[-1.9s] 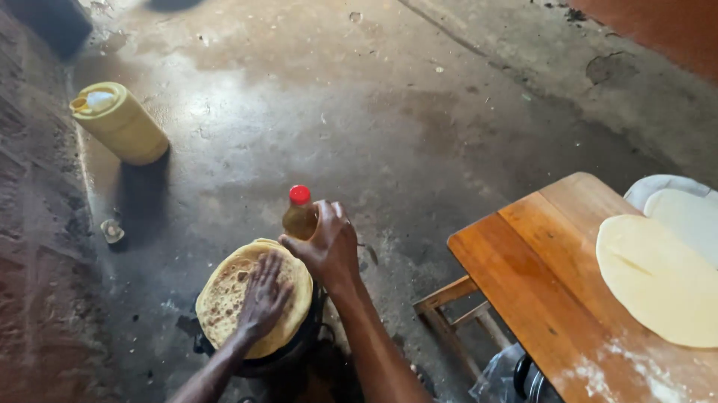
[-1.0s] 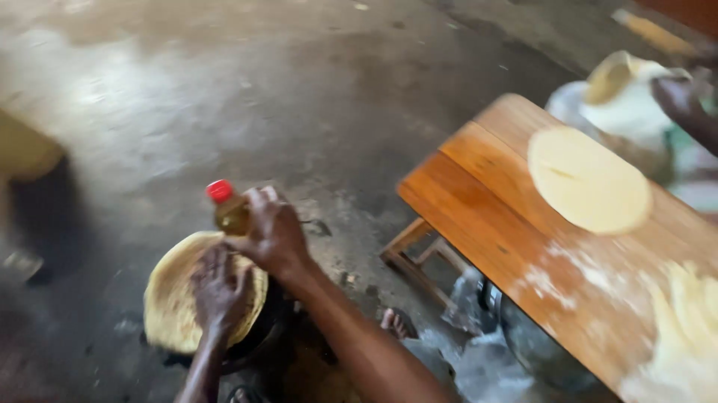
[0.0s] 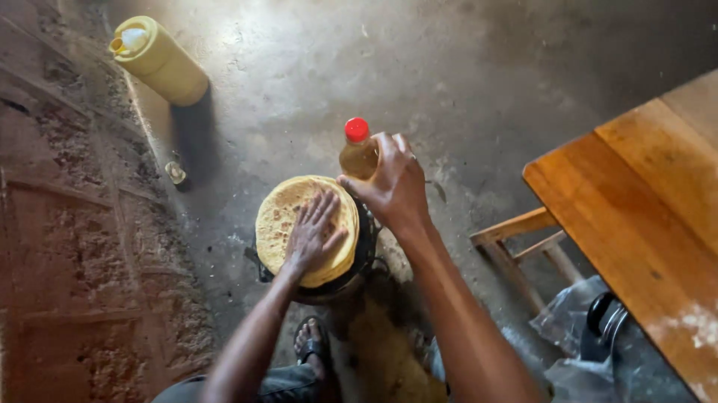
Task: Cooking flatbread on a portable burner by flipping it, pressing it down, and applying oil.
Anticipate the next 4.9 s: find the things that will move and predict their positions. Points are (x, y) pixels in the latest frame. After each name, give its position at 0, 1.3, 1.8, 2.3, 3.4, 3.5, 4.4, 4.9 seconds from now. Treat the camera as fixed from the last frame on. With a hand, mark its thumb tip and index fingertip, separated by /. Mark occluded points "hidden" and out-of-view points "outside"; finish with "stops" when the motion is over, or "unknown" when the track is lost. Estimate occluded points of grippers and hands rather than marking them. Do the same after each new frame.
oil bottle with red cap: (359, 154) (373, 168) (371, 168) (380, 167) (407, 297) (414, 306) (394, 308) (394, 308)
metal spoon: (434, 187) hidden hidden hidden hidden hidden hidden (387, 231)
left hand: (347, 232)/(339, 198) (350, 261)/(346, 218) (354, 250)/(352, 213) (349, 246)/(344, 209) (426, 292)/(424, 279) (430, 302)/(425, 291) (382, 366)/(389, 342) (343, 251)/(335, 231)
right hand: (341, 185)/(366, 151) (358, 196)/(380, 168) (357, 198)/(379, 168) (361, 195)/(387, 167) (404, 171)/(410, 166) (394, 163)/(390, 172) (395, 161)/(386, 184) (400, 190)/(394, 210)

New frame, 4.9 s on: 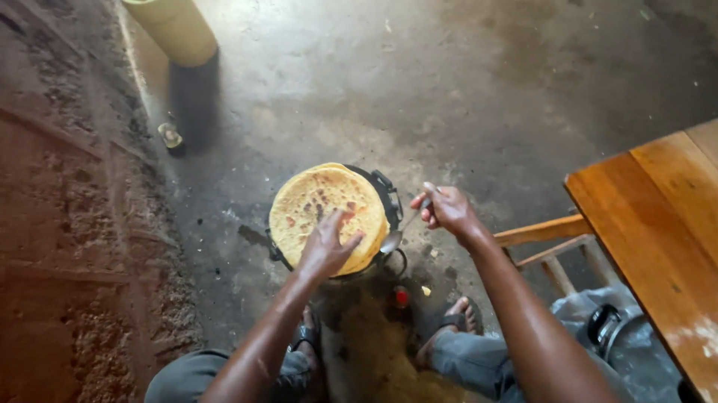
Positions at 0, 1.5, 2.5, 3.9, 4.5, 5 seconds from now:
stack of browned flatbreads: (328, 218) (329, 223) (327, 220) (323, 205) (334, 220) (325, 216)
metal spoon: (406, 225) (393, 204) (408, 186) (405, 201) (402, 191) (399, 182)
left hand: (362, 240)/(355, 219) (371, 247)/(372, 227) (354, 201)/(341, 177) (354, 208)/(345, 176) (293, 186)/(308, 191) (327, 206)/(318, 198)
right hand: (426, 186)/(416, 205) (402, 190)/(398, 190) (419, 172)/(411, 180) (416, 181)/(405, 192) (400, 190)/(386, 190) (425, 168)/(404, 174)

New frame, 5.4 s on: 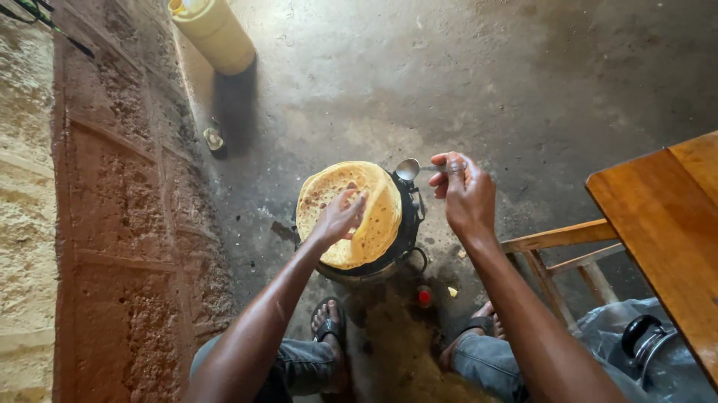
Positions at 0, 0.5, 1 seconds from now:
stack of browned flatbreads: (349, 215) (350, 213) (342, 201)
metal spoon: (427, 169) (428, 170) (425, 184)
left hand: (370, 193)/(357, 193) (376, 219)/(379, 190) (375, 186)/(354, 165)
right hand: (453, 155)/(433, 162) (458, 158)/(435, 163) (444, 165)/(429, 176)

